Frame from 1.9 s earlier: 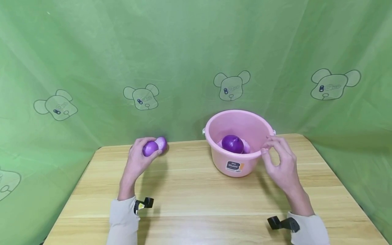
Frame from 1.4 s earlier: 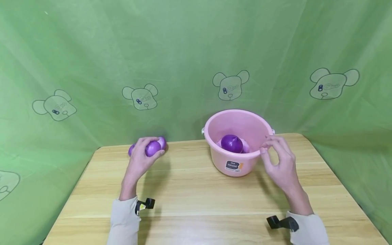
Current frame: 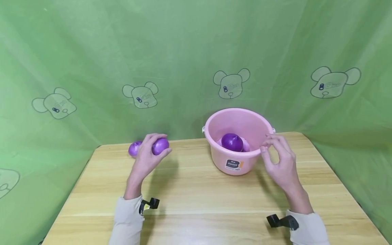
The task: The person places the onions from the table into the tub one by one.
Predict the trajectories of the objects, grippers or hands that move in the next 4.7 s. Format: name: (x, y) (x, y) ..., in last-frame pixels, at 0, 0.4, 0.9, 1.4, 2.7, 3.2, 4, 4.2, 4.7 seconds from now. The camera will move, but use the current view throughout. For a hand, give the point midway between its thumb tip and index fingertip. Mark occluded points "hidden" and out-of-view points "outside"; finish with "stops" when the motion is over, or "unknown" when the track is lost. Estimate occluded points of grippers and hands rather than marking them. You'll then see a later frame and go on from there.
purple onion: (160, 146) (162, 144) (167, 143) (172, 138) (184, 130) (191, 130) (203, 131) (206, 131) (212, 130)
left hand: (179, 143) (181, 140) (184, 139) (188, 134) (200, 126) (207, 126) (219, 127) (222, 127) (228, 128)

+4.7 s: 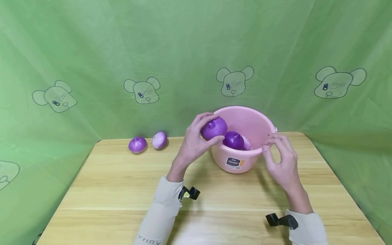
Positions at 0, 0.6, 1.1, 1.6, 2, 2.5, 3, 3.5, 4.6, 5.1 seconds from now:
purple onion: (214, 129) (223, 128) (226, 128) (229, 130) (233, 133) (232, 138) (244, 145) stops
left hand: (230, 126) (237, 128) (239, 129) (242, 129) (245, 131) (245, 133) (241, 133) (230, 131) (198, 127) (188, 128)

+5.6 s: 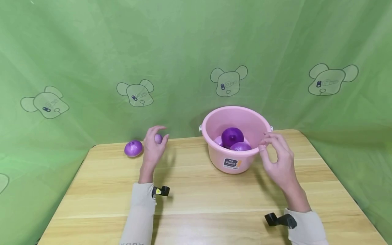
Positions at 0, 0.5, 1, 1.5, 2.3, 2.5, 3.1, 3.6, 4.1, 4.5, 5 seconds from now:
left hand: (178, 131) (177, 134) (178, 137) (176, 138) (175, 140) (174, 140) (174, 142) (174, 142) (175, 143) (176, 142) (174, 139)

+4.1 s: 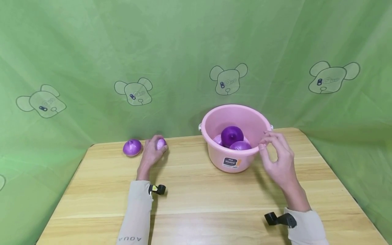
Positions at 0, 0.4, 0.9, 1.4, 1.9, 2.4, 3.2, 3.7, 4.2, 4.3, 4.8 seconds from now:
pale purple and white onion: (159, 144) (159, 144) (158, 140) (158, 140) (157, 138) (158, 137) (158, 136) (159, 135) (160, 134) (161, 134) (164, 134)
left hand: (175, 142) (175, 141) (173, 138) (173, 136) (173, 135) (173, 134) (174, 132) (175, 131) (177, 130) (178, 130) (181, 131)

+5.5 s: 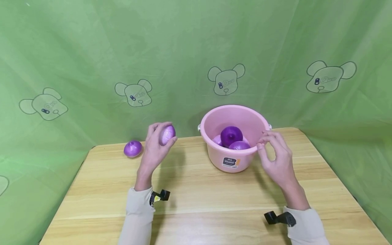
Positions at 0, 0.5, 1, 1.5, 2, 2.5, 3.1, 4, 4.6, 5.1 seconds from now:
pale purple and white onion: (167, 135) (170, 135) (175, 135) (177, 135) (182, 134) (187, 135) (194, 135) (204, 128) (215, 126) (224, 130)
left hand: (184, 131) (187, 131) (192, 132) (195, 131) (200, 132) (206, 134) (212, 134) (222, 128) (233, 126) (240, 130)

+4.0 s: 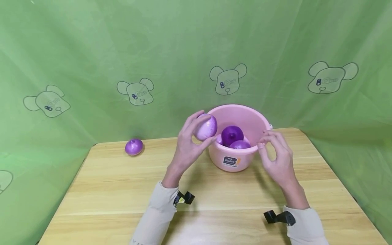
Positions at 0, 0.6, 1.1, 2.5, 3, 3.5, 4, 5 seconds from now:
pale purple and white onion: (205, 127) (216, 126) (225, 130) (220, 141) stops
left hand: (223, 127) (234, 125) (241, 129) (221, 127) (202, 126) (180, 122) (165, 122) (149, 128)

